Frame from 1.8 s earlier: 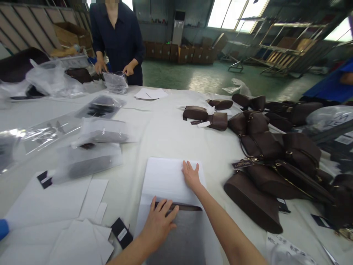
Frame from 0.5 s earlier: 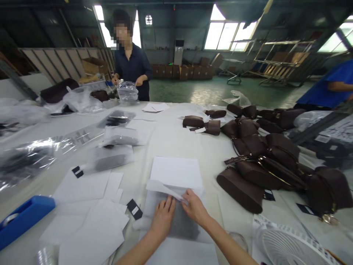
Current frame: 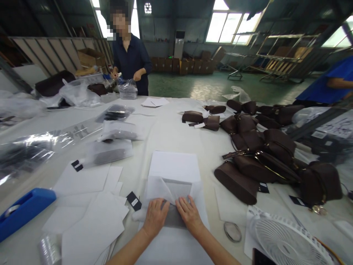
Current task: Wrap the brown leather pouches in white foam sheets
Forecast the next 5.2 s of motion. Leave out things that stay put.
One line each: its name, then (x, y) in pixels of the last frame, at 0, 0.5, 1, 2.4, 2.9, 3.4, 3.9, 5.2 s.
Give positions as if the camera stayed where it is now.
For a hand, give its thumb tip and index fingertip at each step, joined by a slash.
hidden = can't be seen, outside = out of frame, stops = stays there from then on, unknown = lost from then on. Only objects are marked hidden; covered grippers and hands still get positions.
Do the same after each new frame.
brown leather pouch: (173, 206) (170, 205) (173, 203) (162, 201) (163, 203) (168, 202) (170, 204) (161, 203)
white foam sheet: (172, 202) (170, 202) (170, 201) (159, 198) (160, 200) (167, 200) (169, 202) (157, 200)
piece of clear tape: hidden hidden hidden outside outside (189, 219) (184, 211) hidden
left hand: (165, 207)/(169, 200) (150, 200)/(151, 201) (167, 214)/(173, 205) (154, 211)/(164, 204) (155, 211)/(165, 205) (162, 214)/(172, 206) (172, 211)/(183, 204) (153, 214)/(157, 202)
right hand: (182, 208)/(175, 202) (181, 209)/(174, 203) (197, 206)/(193, 205) outside outside (190, 220)/(187, 222) (184, 207)/(185, 212) outside

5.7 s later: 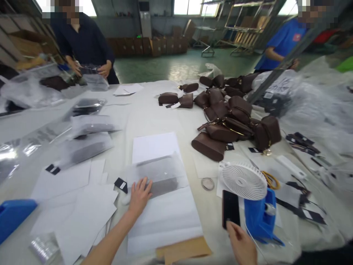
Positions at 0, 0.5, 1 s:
piece of clear tape: (228, 220) (153, 181) (157, 184)
left hand: (148, 191)/(152, 181) (150, 193)/(153, 178) (151, 193)/(157, 175)
right hand: (228, 225)/(228, 225) (153, 184)/(152, 184) (158, 185)/(161, 189)

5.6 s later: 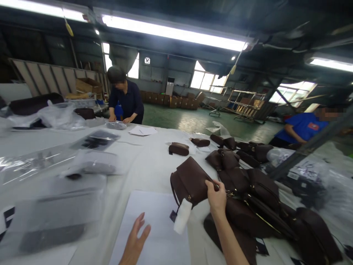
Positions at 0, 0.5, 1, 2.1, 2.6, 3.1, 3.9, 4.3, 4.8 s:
brown leather pouch: (191, 182) (189, 232) (153, 263) outside outside outside outside outside outside
white foam sheet: (154, 236) (154, 236) (154, 236) (154, 236) (154, 236) (152, 239) outside stops
left hand: (150, 226)/(145, 213) outside/(171, 262) outside outside outside outside outside outside outside
right hand: (208, 180)/(212, 181) (177, 224)/(191, 215) (176, 259)/(182, 252) outside outside (171, 207)/(165, 197) outside outside outside

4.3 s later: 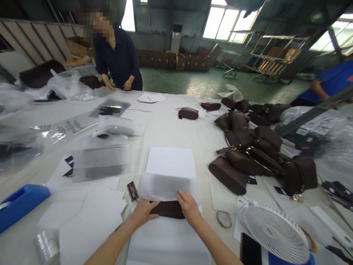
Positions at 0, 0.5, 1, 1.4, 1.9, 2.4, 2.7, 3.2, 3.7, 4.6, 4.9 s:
white foam sheet: (169, 188) (171, 193) (170, 210) (169, 212) (168, 209) (169, 208) (169, 207) (169, 215) (167, 197) (173, 192) (175, 190)
left hand: (156, 215)/(160, 201) (155, 214)/(158, 204) (160, 211)/(166, 198) (160, 207)/(167, 198) (161, 206)/(169, 195) (162, 197)/(165, 194) (161, 191)/(163, 193) (164, 184)/(164, 185) (164, 175)/(167, 177) (163, 172)/(166, 170) (161, 192)/(164, 193)
right hand: (183, 199)/(175, 195) (182, 202)/(174, 193) (180, 238)/(170, 225) outside/(163, 251) (171, 263)/(166, 257) outside/(165, 258) (171, 262)/(168, 264) (170, 241)/(169, 247) (178, 190)/(176, 194) (168, 194)/(167, 183) (168, 195)/(167, 185)

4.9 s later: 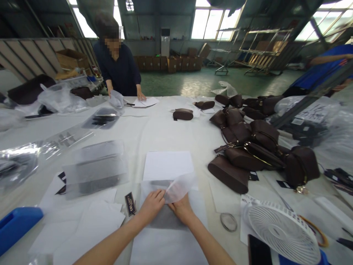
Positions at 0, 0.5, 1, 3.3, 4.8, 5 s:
white foam sheet: (171, 199) (171, 202) (170, 205) (169, 204) (162, 201) (166, 200)
left hand: (161, 200)/(164, 200) (159, 204)/(161, 204) (157, 206)/(158, 208) (157, 215)/(167, 205) (154, 215)/(163, 204) (155, 216)/(166, 206)
right hand: (168, 202)/(166, 191) (185, 197)/(179, 195) (181, 214)/(176, 204) unknown

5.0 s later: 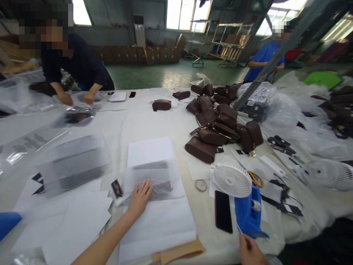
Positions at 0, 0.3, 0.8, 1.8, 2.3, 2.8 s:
white foam sheet: (152, 180) (152, 182) (155, 183) (144, 182) (143, 182) (154, 182)
piece of clear tape: (240, 231) (173, 188) (167, 184) hidden hidden hidden
piece of clear tape: hidden hidden hidden (258, 229) (257, 246) (221, 215)
left hand: (144, 195)/(153, 185) (145, 196)/(154, 186) (148, 198)/(156, 189) (139, 200)/(147, 191) (140, 198)/(146, 189) (142, 199)/(146, 187)
right hand: (229, 229)/(230, 230) (174, 189)/(174, 192) (168, 181)/(170, 187) (262, 231)/(258, 235) (262, 251)/(258, 251) (211, 214)/(210, 214)

